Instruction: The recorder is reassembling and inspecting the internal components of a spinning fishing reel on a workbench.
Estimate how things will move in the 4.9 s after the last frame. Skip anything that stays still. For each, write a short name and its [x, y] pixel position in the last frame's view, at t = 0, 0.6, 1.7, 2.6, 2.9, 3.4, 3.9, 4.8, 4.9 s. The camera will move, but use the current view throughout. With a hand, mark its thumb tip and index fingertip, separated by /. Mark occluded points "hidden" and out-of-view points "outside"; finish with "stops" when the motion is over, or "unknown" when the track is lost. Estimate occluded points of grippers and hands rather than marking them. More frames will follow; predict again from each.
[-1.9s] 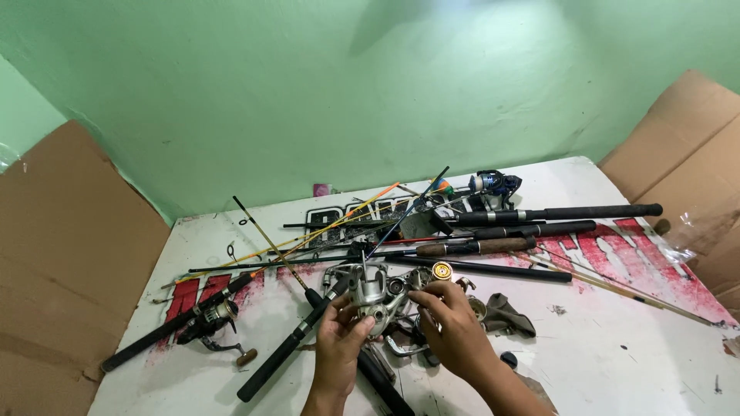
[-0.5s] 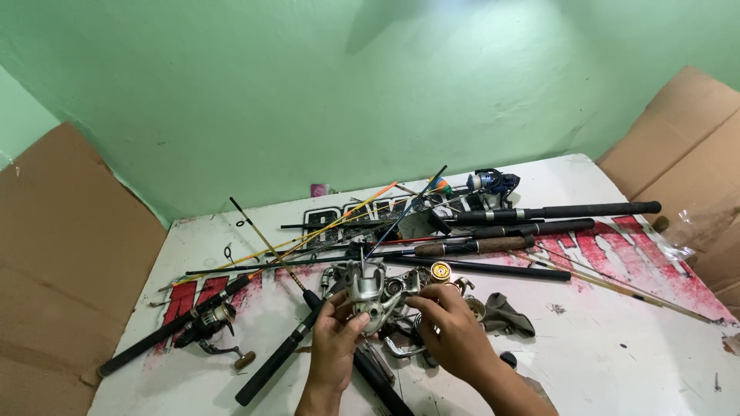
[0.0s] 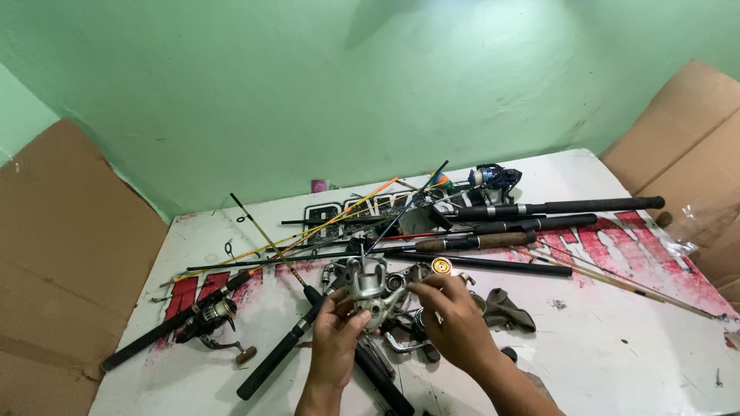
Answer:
left hand: [366, 317]/[358, 288] [358, 313]/[354, 288] [374, 316]/[359, 294] [379, 319]/[362, 296] stops
right hand: [425, 303]/[410, 288] [428, 298]/[419, 278] [390, 326]/[378, 315] [411, 300]/[401, 290] [403, 309]/[394, 292] [409, 305]/[398, 290] [410, 303]/[403, 283] [414, 298]/[404, 283] [404, 308]/[393, 289]

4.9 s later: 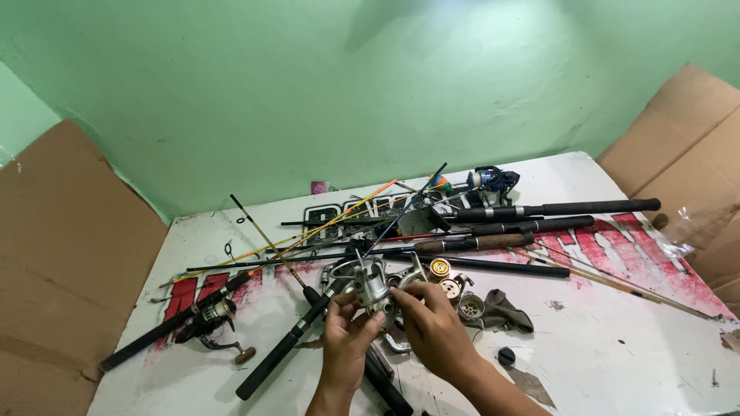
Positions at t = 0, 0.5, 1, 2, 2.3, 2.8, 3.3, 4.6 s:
right hand: [403, 309]/[393, 289] [402, 310]/[393, 294] [406, 307]/[391, 290] [410, 305]/[404, 290] [407, 306]/[398, 294] [416, 298]/[412, 275] [407, 315]/[393, 293] [403, 325]/[394, 299]

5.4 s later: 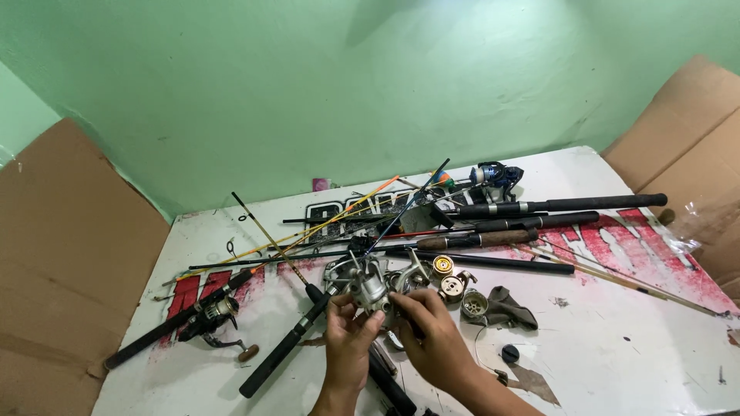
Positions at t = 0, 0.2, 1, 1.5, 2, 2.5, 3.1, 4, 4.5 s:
right hand: [403, 325]/[393, 298] [409, 318]/[397, 295] [423, 297]/[414, 276] [428, 290]/[424, 271] [423, 293]/[415, 275] [422, 297]/[416, 279] [411, 307]/[398, 294] [405, 317]/[396, 293] [403, 322]/[391, 295]

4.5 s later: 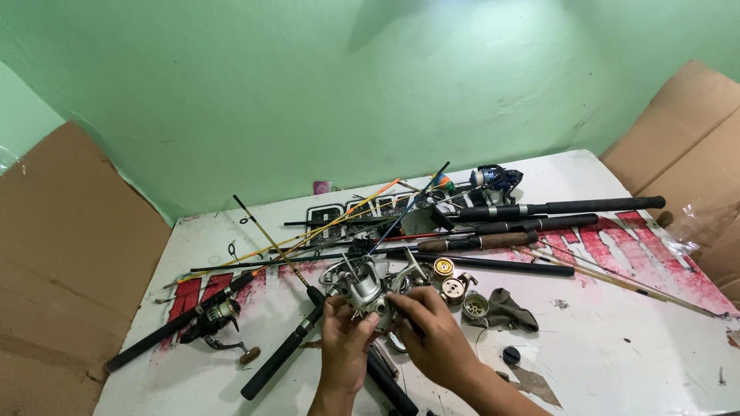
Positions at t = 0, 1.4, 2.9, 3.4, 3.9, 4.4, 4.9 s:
right hand: [402, 322]/[391, 295] [397, 330]/[385, 304] [400, 334]/[379, 309] [396, 324]/[388, 308] [401, 327]/[389, 303] [401, 325]/[391, 302] [400, 327]/[387, 308]

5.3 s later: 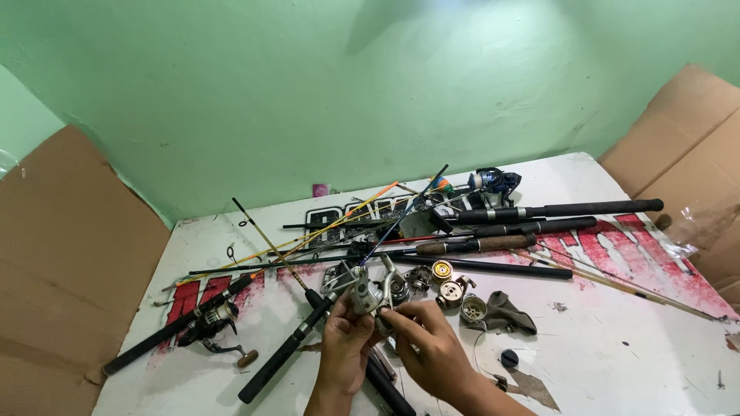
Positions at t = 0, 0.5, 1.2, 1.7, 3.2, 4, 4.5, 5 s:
left hand: [369, 319]/[362, 287] [370, 319]/[362, 290] [368, 320]/[361, 302] stops

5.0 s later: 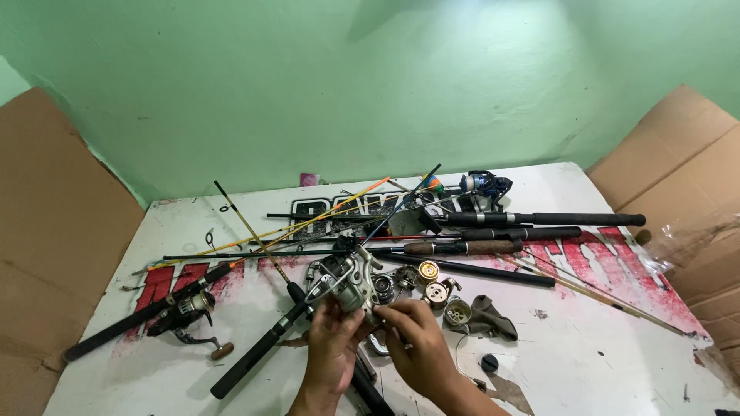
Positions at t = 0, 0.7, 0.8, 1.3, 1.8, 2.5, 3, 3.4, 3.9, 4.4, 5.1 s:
silver spinning reel: [350, 289] [348, 290] [349, 291] [351, 289] [350, 290] [369, 299] [407, 307] [386, 324] [372, 329] [360, 323] [357, 331]
left hand: [358, 317]/[351, 293] [356, 318]/[348, 292] [358, 318]/[350, 295] [359, 316]/[351, 292] [359, 317]/[349, 290] [374, 331]/[362, 290] [363, 332]/[351, 320] [362, 334]/[366, 325] [364, 334]/[372, 305] [345, 321]/[364, 310] [341, 323]/[349, 316]
right hand: [386, 329]/[378, 310] [384, 327]/[375, 313] [381, 333]/[372, 320] [383, 338]/[372, 319] [381, 334]/[372, 320] [390, 341]/[389, 313] [395, 334]/[395, 315] [385, 350]/[384, 317] [394, 343]/[387, 315] [398, 341]/[396, 324] [382, 355]/[373, 340]

